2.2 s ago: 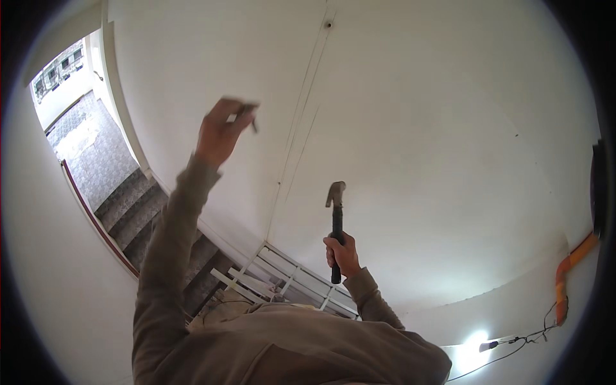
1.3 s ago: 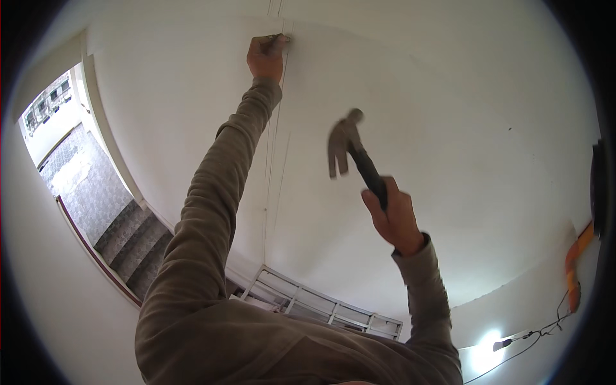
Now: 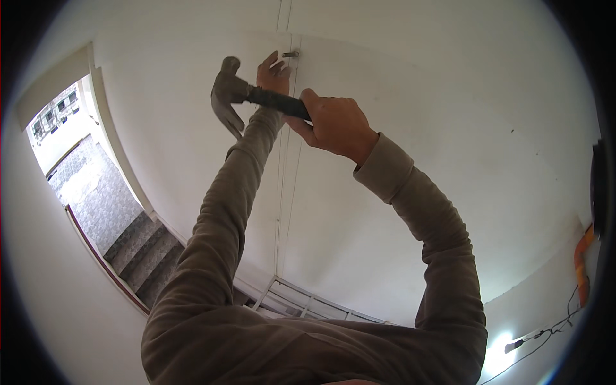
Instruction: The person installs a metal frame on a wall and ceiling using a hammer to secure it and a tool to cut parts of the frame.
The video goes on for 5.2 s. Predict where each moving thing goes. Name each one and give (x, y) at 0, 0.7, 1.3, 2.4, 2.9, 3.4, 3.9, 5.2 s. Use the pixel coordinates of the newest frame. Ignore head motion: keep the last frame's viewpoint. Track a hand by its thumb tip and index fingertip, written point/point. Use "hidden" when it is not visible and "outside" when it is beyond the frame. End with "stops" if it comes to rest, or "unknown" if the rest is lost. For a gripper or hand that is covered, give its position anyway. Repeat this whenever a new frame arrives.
claw hammer with black handle: (265, 98) (260, 80) (303, 67) (259, 109) (306, 62) (289, 69) (279, 77) (273, 288)
left hand: (284, 66)/(277, 55) (219, 330)/(221, 327) (214, 340)/(213, 336) (210, 347)/(210, 343) (208, 348)/(208, 345) (206, 354)/(207, 352) (207, 353)/(209, 351) (258, 349)/(255, 349)
right hand: (293, 109)/(315, 102) (288, 106)/(312, 102) (314, 88)/(336, 90) (281, 119)/(307, 108) (314, 81)/(334, 93) (302, 90)/(325, 100) (294, 95)/(320, 98) (288, 293)/(287, 288)

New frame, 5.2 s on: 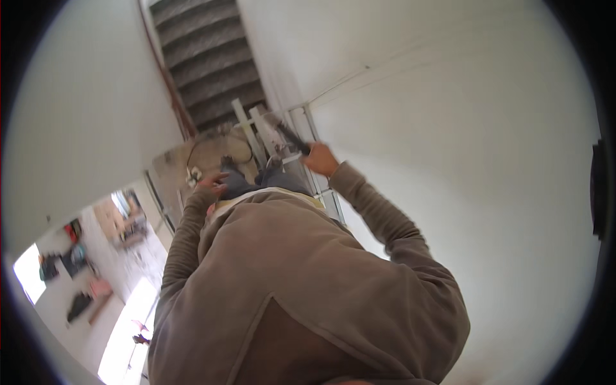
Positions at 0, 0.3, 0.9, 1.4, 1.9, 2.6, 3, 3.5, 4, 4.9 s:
claw hammer with black handle: (290, 136) (275, 188) (286, 136) (290, 110) (294, 111) (299, 157) (298, 153) (298, 152) (332, 116) (316, 86)
small metal anchor bolt: hidden hidden hidden hidden (194, 189) (318, 83) (333, 82) (339, 79) (339, 83) (338, 84)
left hand: (228, 183)/(226, 179) (238, 220)/(234, 217) (204, 235)/(204, 232) (229, 218)/(228, 220) (192, 190)/(192, 188) (329, 59)/(335, 52) (339, 65)/(343, 51) (352, 59)/(354, 53) (358, 65)/(357, 59) (331, 67)/(331, 60)
right hand: (301, 154)/(303, 146) (294, 206)/(290, 196) (293, 143)/(293, 137) (298, 119)/(298, 115) (296, 123)/(298, 118) (293, 163)/(297, 161) (289, 162)/(292, 159) (291, 160)/(295, 158) (328, 130)/(337, 130) (328, 101)/(343, 104)

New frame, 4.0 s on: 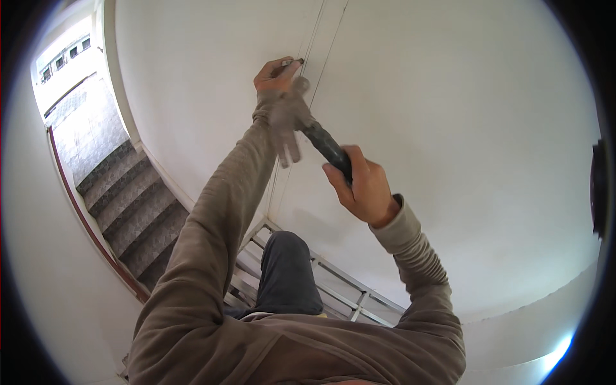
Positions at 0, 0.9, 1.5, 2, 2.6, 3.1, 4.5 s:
claw hammer with black handle: (317, 138) (261, 107) (289, 91) (258, 98) (273, 85) (266, 109) (276, 131)
left hand: (300, 63)/(294, 60) (270, 110)/(265, 105) (220, 277)/(222, 278) (222, 281)/(223, 281) (219, 277)/(220, 280) (219, 280)/(220, 282) (210, 294)/(207, 283)
right hand: (327, 167)/(341, 156) (294, 116)/(321, 111) (302, 110)/(325, 106) (281, 118)/(308, 114) (291, 106)/(316, 109) (280, 119)/(307, 112) (262, 149)/(275, 152)

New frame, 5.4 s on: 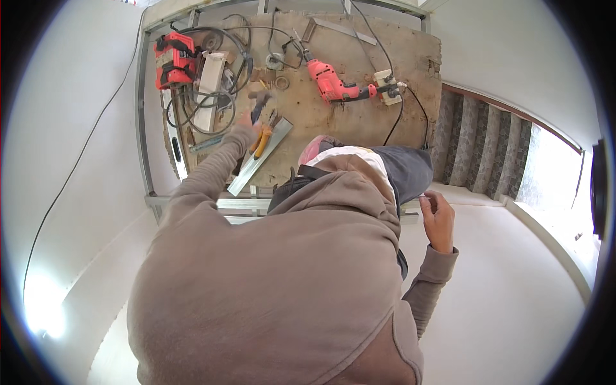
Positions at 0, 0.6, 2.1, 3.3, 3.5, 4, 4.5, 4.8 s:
claw hammer with black handle: (256, 112) (247, 129) hidden (245, 122) stops
red corded power drill: (332, 84) (332, 84) (332, 84) (332, 84) (332, 84) (332, 84) (332, 84) (317, 73)
left hand: (258, 119)/(251, 113) (256, 124)/(252, 118) (444, 260)/(445, 257) (240, 133)/(236, 121) (269, 141)/(258, 130) (263, 145)/(255, 136) (315, 111)/(320, 95) (341, 103)/(346, 77)
right hand: (425, 196)/(428, 192) (434, 190)/(437, 186) (403, 210)/(405, 209) (406, 221)/(404, 222) (399, 222)/(398, 222) (392, 220)/(392, 220) (414, 217)/(411, 217) (401, 213)/(398, 214)

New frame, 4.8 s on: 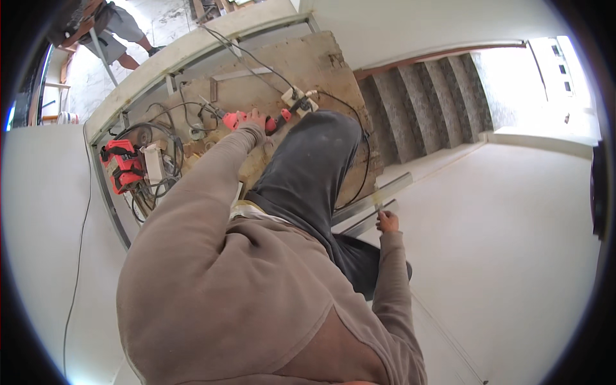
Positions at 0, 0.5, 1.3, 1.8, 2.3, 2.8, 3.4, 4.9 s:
red corded power drill: (243, 121) (219, 118) (244, 120) (248, 128) (248, 128) (247, 127) (181, 105) (98, 43)
left hand: (270, 138)/(264, 113) (249, 125)/(250, 122) (284, 132)/(278, 110) (308, 115)/(298, 87) (316, 118)/(296, 88) (291, 131)/(284, 117) (176, 88)/(171, 82) (61, 45)/(66, 43)
right hand: (380, 208)/(379, 210) (372, 234)/(370, 244) (327, 101)/(330, 104) (314, 106)/(318, 103) (312, 94)/(315, 92) (392, 62)/(398, 64) outside (366, 31)/(369, 31)

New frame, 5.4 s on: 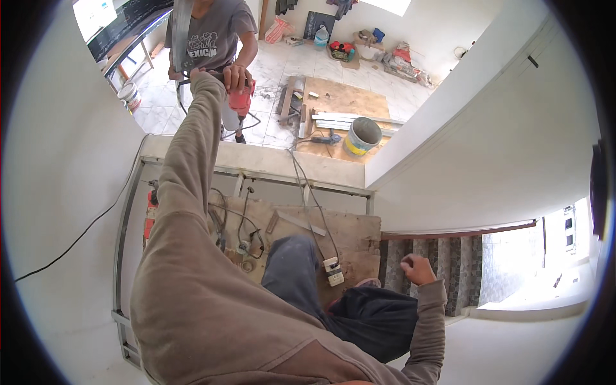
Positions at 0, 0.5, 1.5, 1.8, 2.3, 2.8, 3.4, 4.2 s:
red corded power drill: (239, 95) (272, 67) (272, 67) (272, 67) (272, 67) (272, 67) (272, 67) hidden
long galvanized metal tube with a notch: (181, 24) (181, 24) (359, 95) (340, 134) (422, 195) (394, 187) (473, 222) (515, 242)
left hand: (200, 70)/(213, 70) (243, 88)/(237, 82) (366, 128)/(362, 96) (247, 115)/(243, 118) (262, 115)/(263, 110) (277, 125)/(300, 119) (312, 131)/(324, 132) (466, 207)/(470, 218)
right hand: (406, 265)/(408, 263) (400, 264)/(403, 261) (468, 96)/(477, 73) (491, 207)/(510, 177) (534, 282)/(544, 266) (538, 255)/(537, 240) (571, 267)/(571, 253) unknown

